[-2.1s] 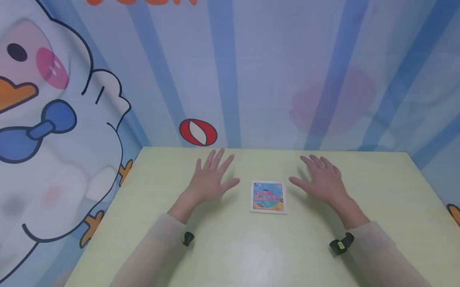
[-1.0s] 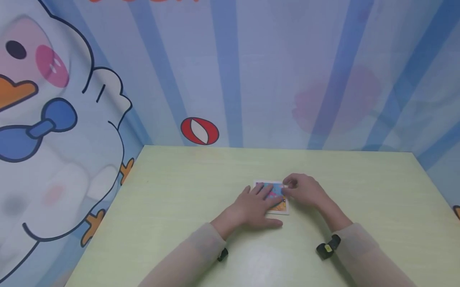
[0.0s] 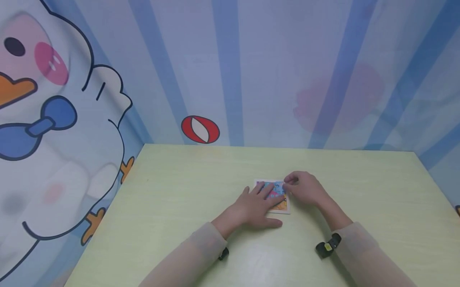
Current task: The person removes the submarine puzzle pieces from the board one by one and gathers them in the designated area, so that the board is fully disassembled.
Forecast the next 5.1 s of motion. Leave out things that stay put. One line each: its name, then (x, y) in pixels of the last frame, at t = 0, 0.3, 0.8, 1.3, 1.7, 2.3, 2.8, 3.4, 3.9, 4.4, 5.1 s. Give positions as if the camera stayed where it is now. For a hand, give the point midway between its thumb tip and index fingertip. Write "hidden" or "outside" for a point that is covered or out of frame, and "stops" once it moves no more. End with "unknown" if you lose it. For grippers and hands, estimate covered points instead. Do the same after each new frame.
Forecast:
blue corner puzzle piece with pink spot: (282, 187) (281, 187) (288, 184) (311, 184) (324, 187) stops
right hand: (280, 180) (280, 179) (288, 176) (308, 177) (320, 181) (323, 181) (317, 179) (289, 182) (274, 183) stops

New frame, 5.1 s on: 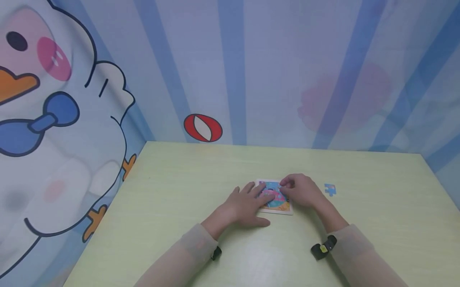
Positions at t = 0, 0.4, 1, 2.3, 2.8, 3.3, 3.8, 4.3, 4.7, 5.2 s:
plain blue edge puzzle piece: (275, 186) (275, 186) (275, 186) (306, 181) (314, 185) stops
right hand: (276, 184) (276, 183) (276, 184) (306, 178) (313, 182) (313, 181) (304, 179) (278, 182) (265, 184) (264, 185)

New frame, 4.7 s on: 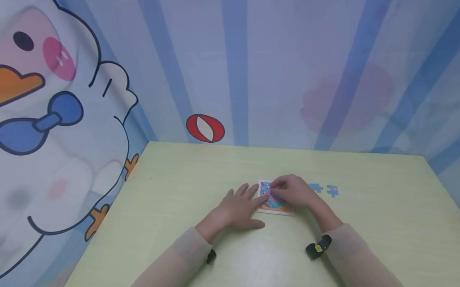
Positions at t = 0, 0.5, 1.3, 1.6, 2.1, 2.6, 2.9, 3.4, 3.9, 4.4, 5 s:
blue corner puzzle piece with purple mark: (266, 187) (266, 187) (266, 186) (270, 184) (295, 185) (301, 186) stops
right hand: (267, 185) (266, 186) (266, 186) (270, 183) (292, 185) (299, 187) (299, 187) (291, 186) (283, 193) stops

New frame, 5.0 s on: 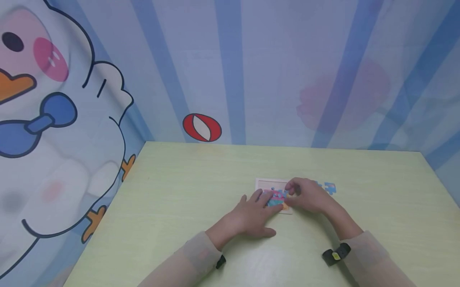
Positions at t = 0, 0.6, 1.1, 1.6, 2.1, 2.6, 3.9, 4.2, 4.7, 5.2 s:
pink and blue submarine tail puzzle piece: (283, 195) (291, 193) (317, 197) (332, 202) stops
right hand: (281, 191) (290, 185) (313, 189) (326, 193) (327, 194) (317, 191) (268, 188) (269, 187) (271, 185) (276, 183)

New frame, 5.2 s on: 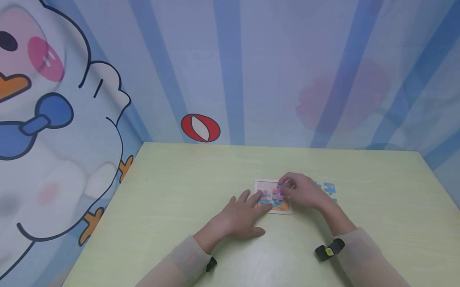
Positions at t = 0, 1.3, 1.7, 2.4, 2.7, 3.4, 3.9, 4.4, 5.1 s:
pink submarine body puzzle piece: (277, 193) (314, 198) (314, 199) hidden hidden (316, 198) (316, 198) (316, 198) hidden
pink and blue submarine nose puzzle piece: (264, 195) (264, 195) (264, 195) (264, 195) (264, 195) (264, 195) (263, 195) (264, 194) (286, 193)
right hand: (276, 184) (308, 189) (309, 189) (291, 186) (279, 187) (262, 190) (263, 189) (264, 188) (285, 186)

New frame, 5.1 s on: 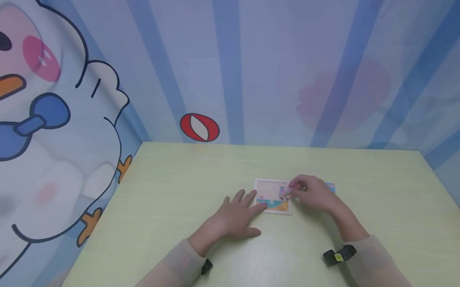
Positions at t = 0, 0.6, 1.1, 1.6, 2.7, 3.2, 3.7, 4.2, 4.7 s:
pink and blue submarine nose puzzle piece: (285, 193) (299, 197) stops
orange and teal corner puzzle piece: (284, 206) (284, 206) (284, 206) (284, 206) (284, 206) (283, 205) (284, 204) (307, 206) (331, 215)
right hand: (285, 186) (296, 191) (297, 192) (294, 190) (278, 200) (278, 200) (281, 194) (302, 195) (323, 204)

